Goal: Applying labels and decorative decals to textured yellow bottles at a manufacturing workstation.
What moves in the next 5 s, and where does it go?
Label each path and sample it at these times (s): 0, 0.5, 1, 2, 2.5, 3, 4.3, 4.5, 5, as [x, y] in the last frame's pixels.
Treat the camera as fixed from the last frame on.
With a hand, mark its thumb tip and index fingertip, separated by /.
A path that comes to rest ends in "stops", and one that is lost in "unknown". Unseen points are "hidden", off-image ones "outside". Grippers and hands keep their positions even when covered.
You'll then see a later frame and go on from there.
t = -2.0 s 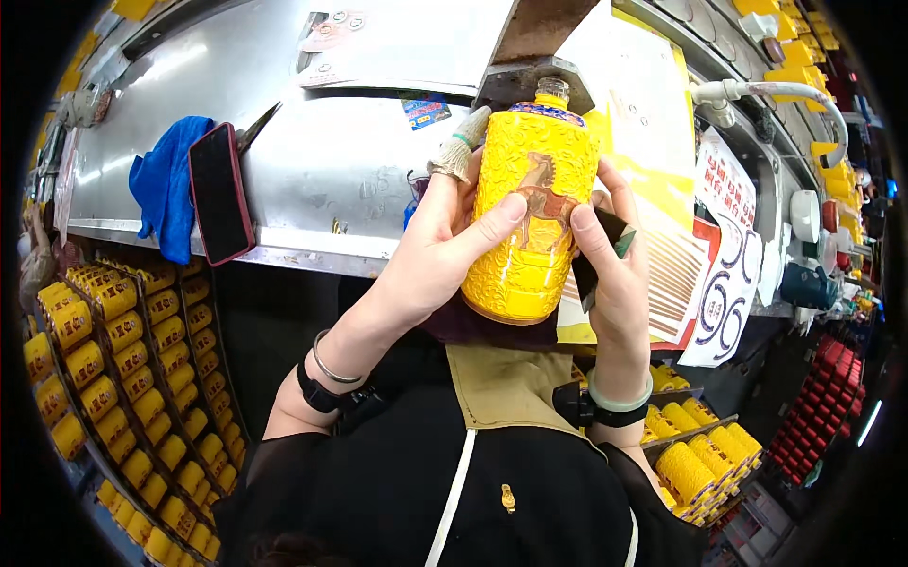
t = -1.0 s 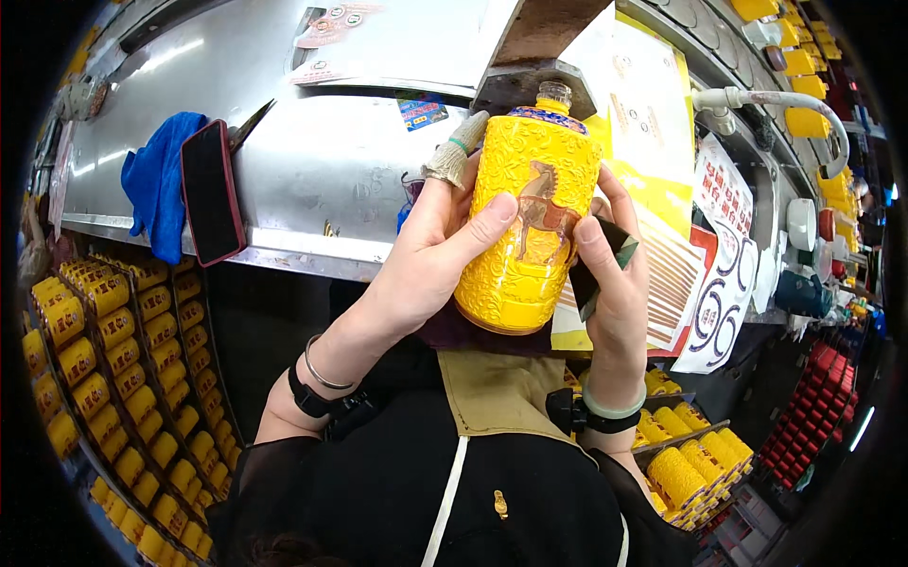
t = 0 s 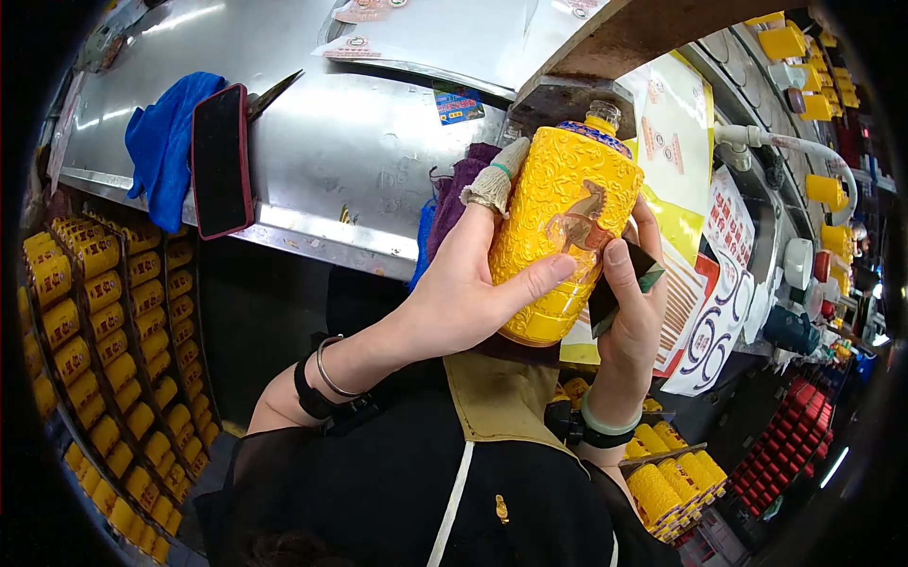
black squeegee with green edge: [629, 282] [621, 283] [621, 282] [617, 299] [621, 266] [626, 269] [621, 262] stops
right hand: [604, 241]/[620, 192] [600, 243]/[617, 192] [598, 242]/[617, 192] [620, 239]/[617, 193] [574, 233]/[613, 194] [586, 231]/[614, 192] [567, 226]/[610, 193] stops

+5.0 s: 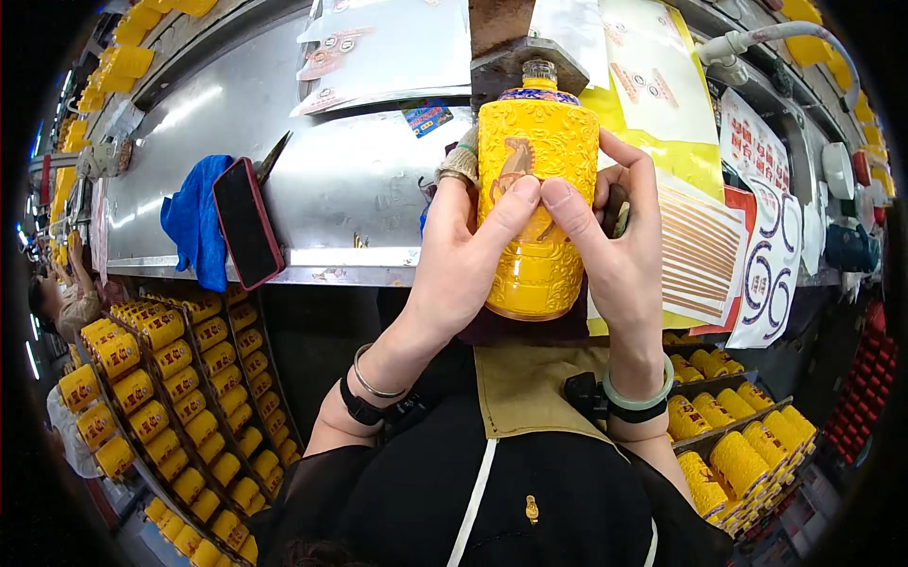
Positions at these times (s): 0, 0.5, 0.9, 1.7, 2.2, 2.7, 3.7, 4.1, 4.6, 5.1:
yellow textured bottle with horse design: [536, 203] [545, 200] [568, 175] [558, 170] [532, 196] [531, 205] stops
black squeegee with green edge: [617, 211] [624, 208] hidden hidden [615, 238] [622, 218] [625, 214] [615, 216] [578, 187] [530, 303]
left hand: [527, 180]/[512, 137] [537, 167]/[522, 135] [588, 171]/[516, 138] [588, 173]/[519, 151] [522, 182]/[488, 128] [512, 183]/[485, 135] [501, 168]/[492, 132] [504, 171]/[493, 131] [498, 167]/[502, 129] [397, 158]/[478, 127]
right hand: [540, 191]/[593, 146] [552, 185]/[596, 142] [643, 171]/[618, 136] [623, 162]/[609, 134] [588, 184]/[588, 137] [571, 185]/[585, 147] [586, 177]/[583, 146] [558, 189]/[583, 146] [624, 216]/[623, 187] [588, 322]/[558, 303]

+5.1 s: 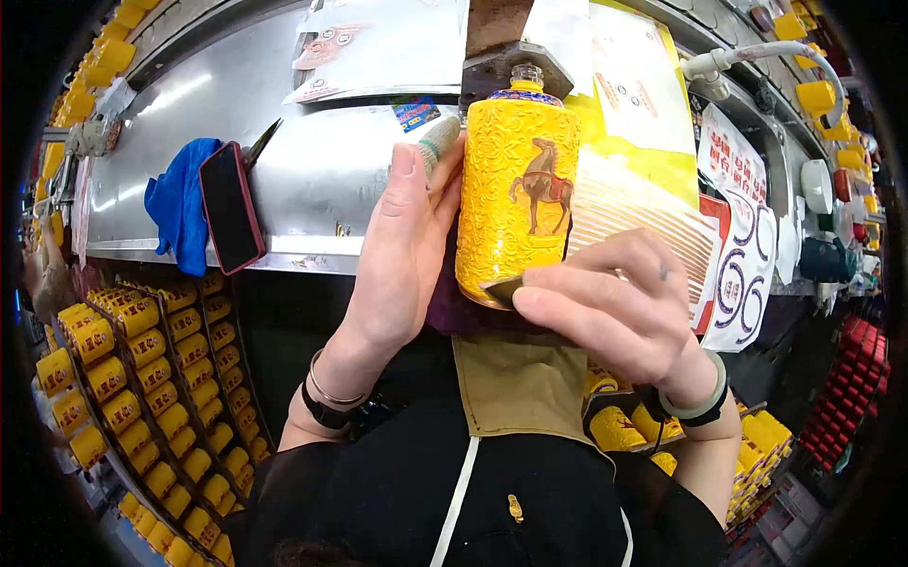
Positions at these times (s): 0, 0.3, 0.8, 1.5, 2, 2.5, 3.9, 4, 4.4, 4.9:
black squeegee with green edge: [508, 289] [493, 287] [495, 233] [511, 288] [644, 258] [619, 239] [595, 218] [584, 192] [504, 239] [639, 160]
left hand: [389, 142]/[465, 122] [389, 147]/[467, 119] [390, 148]/[464, 132] [413, 136]/[492, 134] [532, 312]/[537, 213] [493, 280]/[497, 204] [492, 270]/[482, 182] [492, 269]/[478, 183] [495, 265]/[475, 177] [508, 289]/[464, 170]
right hand: [564, 310]/[535, 289] [533, 302]/[500, 269] [514, 243]/[490, 200] [530, 326]/[495, 326] [654, 257]/[670, 230] [625, 225]/[655, 184] [596, 200]/[605, 170] [589, 182]/[593, 139] [538, 244]/[515, 207] [634, 159]/[659, 109]

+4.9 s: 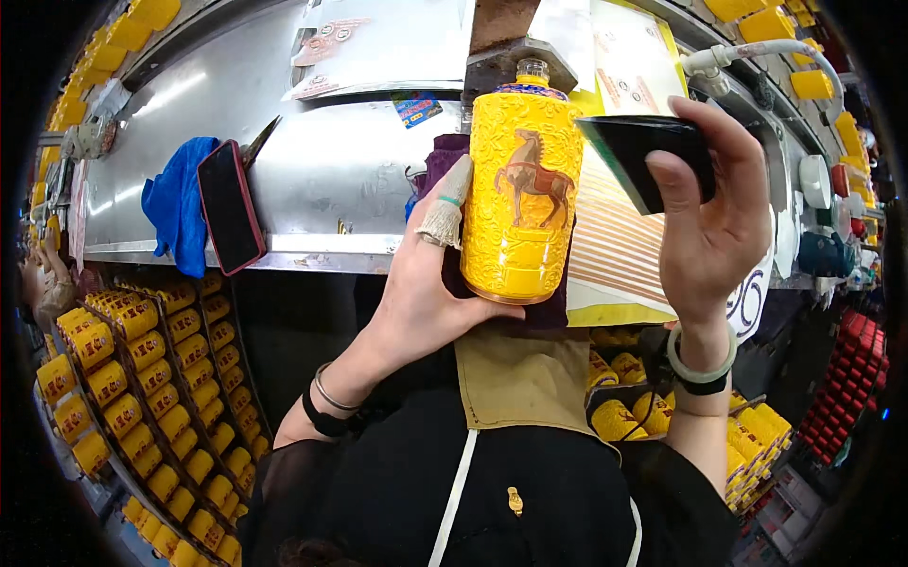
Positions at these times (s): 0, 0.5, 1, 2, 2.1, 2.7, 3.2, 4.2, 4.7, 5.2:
black squeegee with green edge: [643, 159] [616, 229] [614, 227] [609, 256] [607, 257] [609, 237] [589, 153] [595, 161] [613, 161] [755, 150]
left hand: [511, 286]/[465, 168] [521, 208]/[480, 140] [519, 212]/[482, 142] [527, 178]/[487, 118] [527, 179]/[487, 119] [537, 178]/[495, 116] [482, 133]/[498, 113] [532, 334]/[453, 170] [517, 296]/[445, 167] [504, 292]/[440, 170]
right hand: [638, 157]/[663, 108] [629, 216]/[649, 184] [626, 217]/[646, 184] [589, 266]/[620, 243] [587, 266]/[617, 243] [591, 248]/[630, 222] [583, 217]/[577, 179] [586, 173]/[602, 141] [601, 162]/[624, 140] [732, 143]/[746, 142]

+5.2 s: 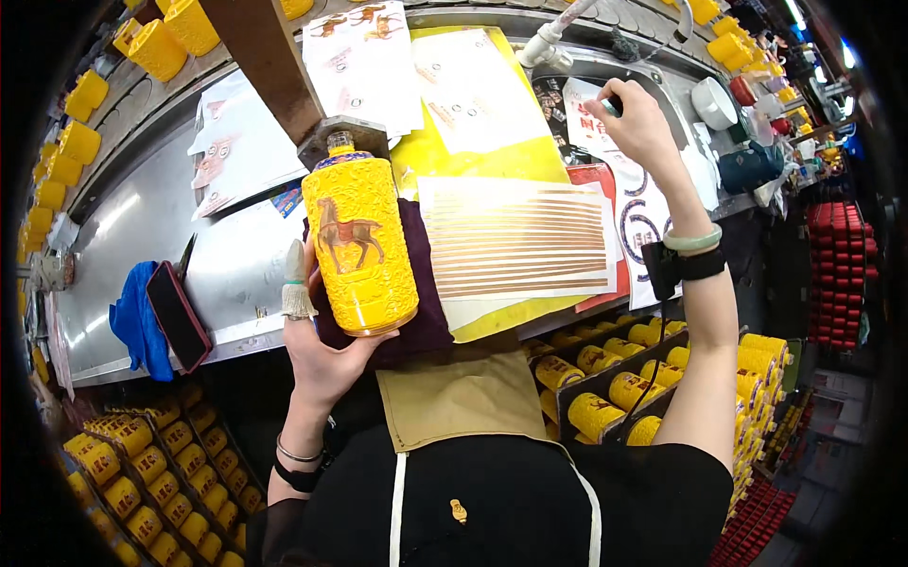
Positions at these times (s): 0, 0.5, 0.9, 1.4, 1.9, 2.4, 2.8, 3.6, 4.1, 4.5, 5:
black squeegee with green edge: [611, 105] [642, 161] [625, 170] [606, 156] [580, 138] [435, 288] [456, 270] [445, 278] stops
left hand: [394, 329]/[305, 246] [389, 330]/[303, 251] [385, 328]/[301, 254] [391, 330]/[304, 255] [406, 323]/[309, 240] [407, 326]/[320, 239] [366, 286]/[317, 229] [362, 287]/[319, 231] stops
right hand: [584, 110]/[601, 102] [636, 168]/[625, 159] [626, 180]/[604, 157] [604, 166]/[584, 164] [558, 144]/[559, 139] [391, 292]/[391, 260] [404, 264]/[416, 246] [395, 279]/[416, 267] [398, 280]/[418, 267] unknown

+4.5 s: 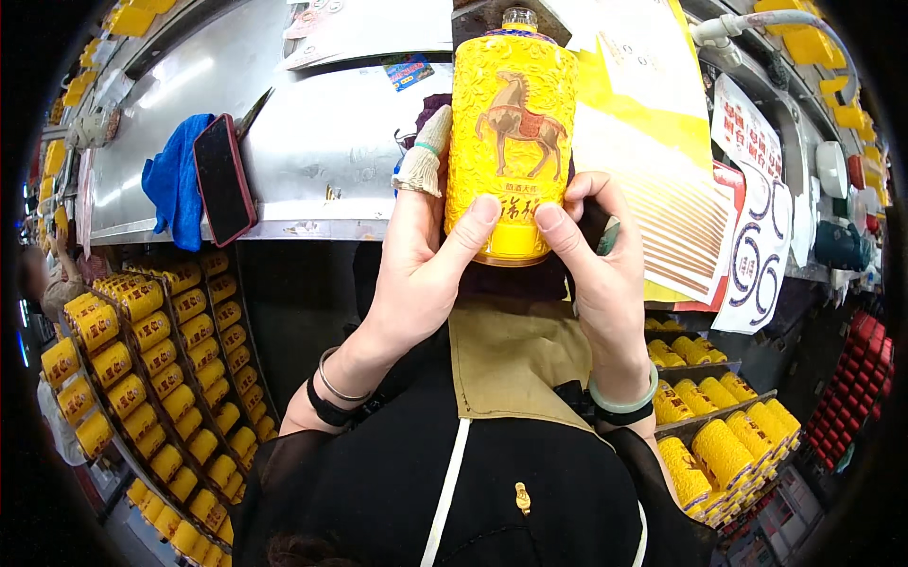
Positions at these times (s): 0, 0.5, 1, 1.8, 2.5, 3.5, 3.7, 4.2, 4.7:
black squeegee with green edge: [600, 228] [598, 228] [596, 227] [535, 187] [608, 208] [568, 248] [548, 250] [596, 242] [605, 234]

